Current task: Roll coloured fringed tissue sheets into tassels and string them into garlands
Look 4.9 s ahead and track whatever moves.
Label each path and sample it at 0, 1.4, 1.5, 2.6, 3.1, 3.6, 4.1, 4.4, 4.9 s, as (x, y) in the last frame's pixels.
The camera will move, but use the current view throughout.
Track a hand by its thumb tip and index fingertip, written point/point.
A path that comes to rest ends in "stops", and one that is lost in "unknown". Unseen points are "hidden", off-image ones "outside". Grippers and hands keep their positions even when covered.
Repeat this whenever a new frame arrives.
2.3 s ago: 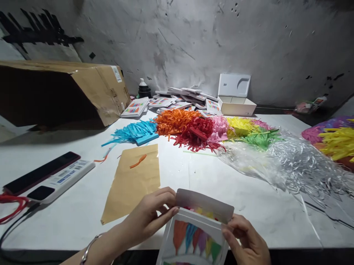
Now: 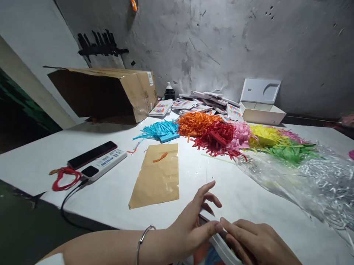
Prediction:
white printed tassel garland box: (213, 250) (214, 262) (239, 246) (164, 230) (97, 197) (115, 192) (127, 187) stops
glossy brown sticker sheet: (157, 174) (157, 174) (157, 174) (157, 174) (157, 174) (166, 177) (182, 166) (190, 170) (186, 173)
orange tissue scrap: (160, 158) (160, 158) (160, 158) (160, 158) (160, 158) (169, 158) (179, 177) (156, 192) (156, 192)
left hand: (221, 229)/(214, 185) (211, 233)/(224, 238) (201, 204)/(206, 184) (165, 185)/(172, 186) (117, 149)/(119, 154) (137, 153)/(134, 158) (178, 146)/(187, 145) (190, 157)/(193, 140) (196, 155)/(195, 158)
right hand: (231, 237)/(214, 223) outside/(239, 238) (290, 250)/(295, 229) (202, 199)/(200, 183) (176, 165)/(180, 153) (182, 150)/(187, 142) (201, 157)/(202, 147) (202, 158)/(200, 153) (202, 160)/(200, 155)

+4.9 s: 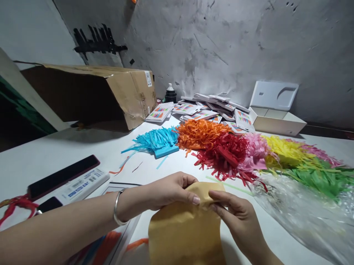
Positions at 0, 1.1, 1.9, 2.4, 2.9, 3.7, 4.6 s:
white printed tassel garland box: (100, 241) (100, 241) (100, 241) outside outside hidden hidden
glossy brown sticker sheet: (187, 230) (192, 231) (183, 196) stops
left hand: (205, 205)/(202, 200) (207, 197)/(209, 183) (167, 155)/(165, 147) (113, 203)/(118, 184) outside/(78, 216) outside outside
right hand: (212, 204)/(209, 193) (218, 208)/(208, 203) (213, 210)/(214, 204) (144, 226)/(164, 187) (161, 263)/(198, 201) unknown

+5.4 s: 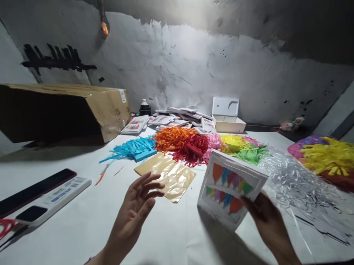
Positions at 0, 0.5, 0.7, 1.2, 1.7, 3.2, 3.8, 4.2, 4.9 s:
white printed tassel garland box: (227, 191) (225, 192) (212, 202) (203, 207) (203, 204) hidden hidden hidden hidden
glossy brown sticker sheet: (167, 175) (167, 175) (167, 175) (167, 175) (167, 175) (161, 173) (176, 156) stops
left hand: (150, 195)/(150, 174) (162, 189)/(162, 173) (191, 187)/(192, 160) (198, 182)/(209, 180) (201, 179)/(211, 179) unknown
right hand: (249, 199)/(250, 193) (240, 204)/(238, 197) (228, 213)/(226, 205) (224, 185)/(219, 183) (225, 186)/(210, 180) (179, 184)/(175, 175) (286, 250)/(274, 246) (317, 227)/(305, 216) (261, 167)/(260, 167)

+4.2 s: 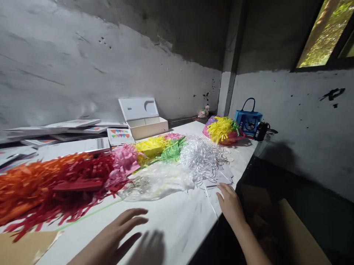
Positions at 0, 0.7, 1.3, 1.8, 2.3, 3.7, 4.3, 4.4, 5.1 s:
stack of green fringed tissue sheets: (173, 152) (173, 152) (173, 152) (173, 151) (171, 151) outside outside outside outside
left hand: (146, 224)/(156, 216) (164, 169)/(168, 169) (173, 162)/(173, 159) (173, 164)/(173, 161) unknown
right hand: (218, 192)/(213, 188) (178, 165)/(177, 165) (183, 157)/(185, 155) (175, 162)/(175, 157) (173, 164)/(172, 160) (120, 189)/(125, 183) outside outside outside

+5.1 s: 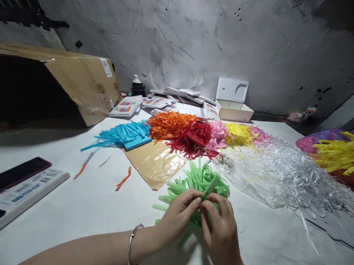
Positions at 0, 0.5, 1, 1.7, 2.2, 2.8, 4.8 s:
stack of green fringed tissue sheets: (196, 191) (196, 191) (199, 196) (205, 201) (161, 153) (149, 157) (149, 157)
single green fringed tissue sheet: hidden hidden hidden (218, 218) (243, 199) (218, 211) (197, 224)
left hand: (203, 198)/(207, 202) (205, 202)/(207, 203) (199, 200)/(201, 207) (203, 208)/(207, 205) (141, 128)/(135, 132) (211, 217)/(220, 204) unknown
right hand: (206, 208)/(201, 205) (209, 206)/(203, 208) (214, 203)/(211, 195) (229, 200)/(224, 196) (268, 197)/(268, 193) (234, 223)/(228, 210) (212, 258)/(206, 246)

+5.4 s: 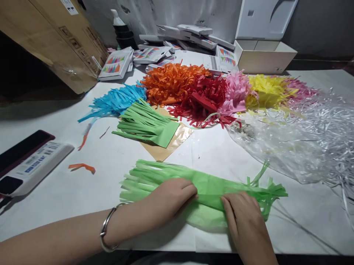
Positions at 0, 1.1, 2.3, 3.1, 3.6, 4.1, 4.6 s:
single green fringed tissue sheet: (207, 199) (206, 196) (202, 198) (200, 198) (204, 199) (199, 197) (199, 200)
right hand: (224, 200)/(221, 207) (223, 201)/(214, 199) (215, 200)/(206, 199) (219, 193)/(217, 196) (228, 196)/(223, 198) (218, 196)/(210, 192) (211, 199)/(204, 203)

